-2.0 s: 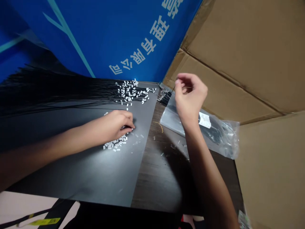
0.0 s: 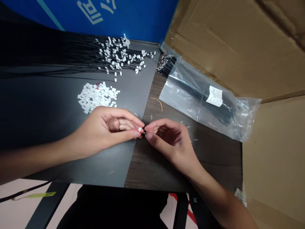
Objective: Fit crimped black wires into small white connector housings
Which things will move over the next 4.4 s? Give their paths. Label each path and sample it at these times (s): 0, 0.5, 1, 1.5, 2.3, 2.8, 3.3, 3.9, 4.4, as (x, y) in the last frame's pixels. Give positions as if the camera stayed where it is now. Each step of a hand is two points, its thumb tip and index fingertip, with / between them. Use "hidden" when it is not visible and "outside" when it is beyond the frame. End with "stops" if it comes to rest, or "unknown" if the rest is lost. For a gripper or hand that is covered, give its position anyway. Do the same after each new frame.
crimped black wire: (160, 134) (162, 135) (164, 139) (168, 138) (168, 143) (168, 145) stops
left hand: (143, 137)/(143, 130) (144, 137)/(143, 131) (139, 130)/(142, 131) (139, 132)/(140, 128) (142, 132)/(140, 130) (139, 132)/(139, 130) (142, 134)/(145, 129) (146, 136)/(147, 129) (145, 136)/(148, 129)
right hand: (132, 141)/(142, 134) (140, 135)/(143, 135) (136, 138)/(140, 139) (148, 131)/(144, 137) (146, 133)/(142, 138) (144, 135)/(141, 140) stops

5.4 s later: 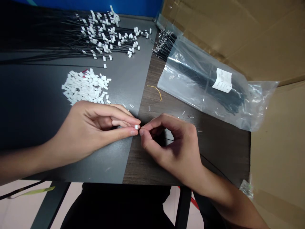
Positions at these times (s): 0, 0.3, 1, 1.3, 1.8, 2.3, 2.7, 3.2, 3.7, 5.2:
crimped black wire: (169, 139) (170, 138) (169, 139) (168, 140) (208, 156) (205, 156) (168, 139) (205, 153) (137, 141) (159, 137)
right hand: (142, 130)/(140, 136) (142, 130)/(140, 137) (143, 130)/(138, 140) (144, 129)/(139, 139) (142, 132)/(135, 141) (144, 130)/(138, 138) (141, 132)/(137, 138) (143, 130)/(138, 138) (121, 157)/(141, 155) (140, 133)/(137, 141)

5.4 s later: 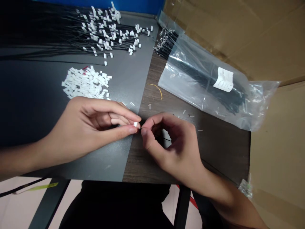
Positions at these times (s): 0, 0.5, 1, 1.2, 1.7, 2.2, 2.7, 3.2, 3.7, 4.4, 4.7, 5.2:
small white connector housing: (135, 124) (137, 125) (137, 126) (135, 123) (132, 117) (129, 114) (128, 111) (126, 108) (130, 118) (132, 120) (133, 121) (136, 123)
crimped black wire: (167, 139) (167, 139) (168, 138) (168, 134) (168, 137) (168, 137) (168, 137) (168, 140) (167, 140) (167, 141) (140, 129) (166, 136)
left hand: (138, 130)/(142, 123) (137, 129)/(142, 123) (137, 129)/(143, 123) (138, 128)/(141, 122) (135, 123)/(138, 116) (133, 121)/(135, 114) (130, 117)/(133, 109) (129, 115)/(131, 107) (134, 123)/(138, 119) (137, 126)/(139, 121) (132, 119)/(142, 126) (134, 129)/(138, 133)
right hand: (138, 132)/(141, 136) (138, 131)/(139, 135) (138, 130)/(138, 134) (138, 128)/(136, 132) (140, 129)/(138, 132) (141, 129)/(137, 129) (142, 123)/(139, 129) (138, 127)/(142, 135) (139, 130)/(139, 137) (139, 132)/(143, 140) (124, 139)/(145, 139) (141, 133)/(140, 139)

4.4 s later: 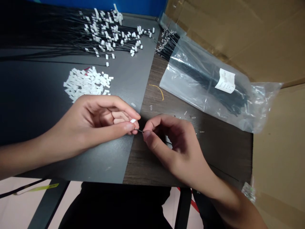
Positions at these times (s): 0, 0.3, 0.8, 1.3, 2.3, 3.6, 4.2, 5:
small white connector housing: (133, 121) (135, 122) (138, 124) (140, 125) stops
crimped black wire: (169, 142) (142, 131) (168, 138) (167, 141) (166, 134) (152, 125) (146, 128) (145, 130)
left hand: (138, 127)/(140, 122) (133, 120)/(144, 127) (135, 130)/(139, 134) (136, 134)/(147, 147) (116, 140)/(136, 137) (138, 127)/(147, 124) stops
right hand: (141, 133)/(144, 141) (126, 140)/(147, 140) (142, 134)/(141, 140) (129, 142)/(143, 151) (157, 135)/(169, 138) (150, 132)/(154, 134) (135, 147)/(152, 136) (132, 143)/(146, 139)

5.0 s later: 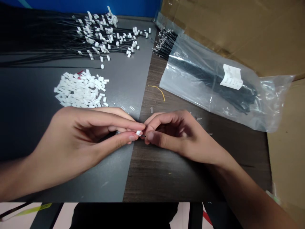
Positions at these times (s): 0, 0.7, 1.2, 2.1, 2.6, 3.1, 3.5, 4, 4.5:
small white connector housing: (139, 133) (140, 134) (135, 133) (137, 148) (137, 150) (137, 146) (137, 146) (138, 153) (139, 153)
crimped black wire: (145, 136) (146, 136) (147, 136) (143, 150) (144, 152) (141, 147) (139, 146) (231, 161) (232, 161)
left hand: (137, 132)/(148, 131) (138, 133)/(145, 131) (139, 132)/(134, 139) (148, 147)/(136, 145) (144, 150)/(133, 148) (141, 146)/(134, 147) (146, 145)/(133, 148) (143, 150)/(136, 158) (145, 154)/(137, 153)
right hand: (131, 153)/(148, 147) (133, 159)/(151, 149) (135, 157)/(151, 148) (136, 168)/(154, 162) (135, 172)/(154, 164) (131, 166)/(148, 157) (125, 162)/(146, 156) (135, 165)/(148, 166) (129, 175)/(156, 167)

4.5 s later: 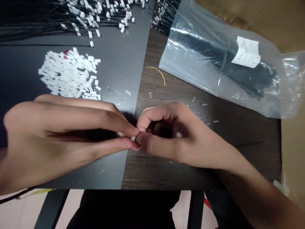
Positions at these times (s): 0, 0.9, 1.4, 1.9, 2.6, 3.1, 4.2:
small white connector housing: (133, 138) (129, 116) (126, 120) (126, 118) (126, 118) (126, 117) (130, 123)
crimped black wire: (248, 144) (236, 150) (240, 148) (133, 120) (173, 130) (174, 130) (134, 125)
left hand: (141, 139)/(132, 139) (131, 117)/(134, 114) (127, 121)/(119, 87) (132, 117)/(128, 111) (133, 118)/(130, 110) (133, 116)/(128, 111) (138, 122)/(133, 121)
right hand: (122, 162)/(153, 154) (137, 122)/(137, 133) (137, 128)/(131, 145) (134, 119)/(140, 136) (134, 123)/(137, 137) (136, 122)/(136, 136) (138, 125)/(143, 141)

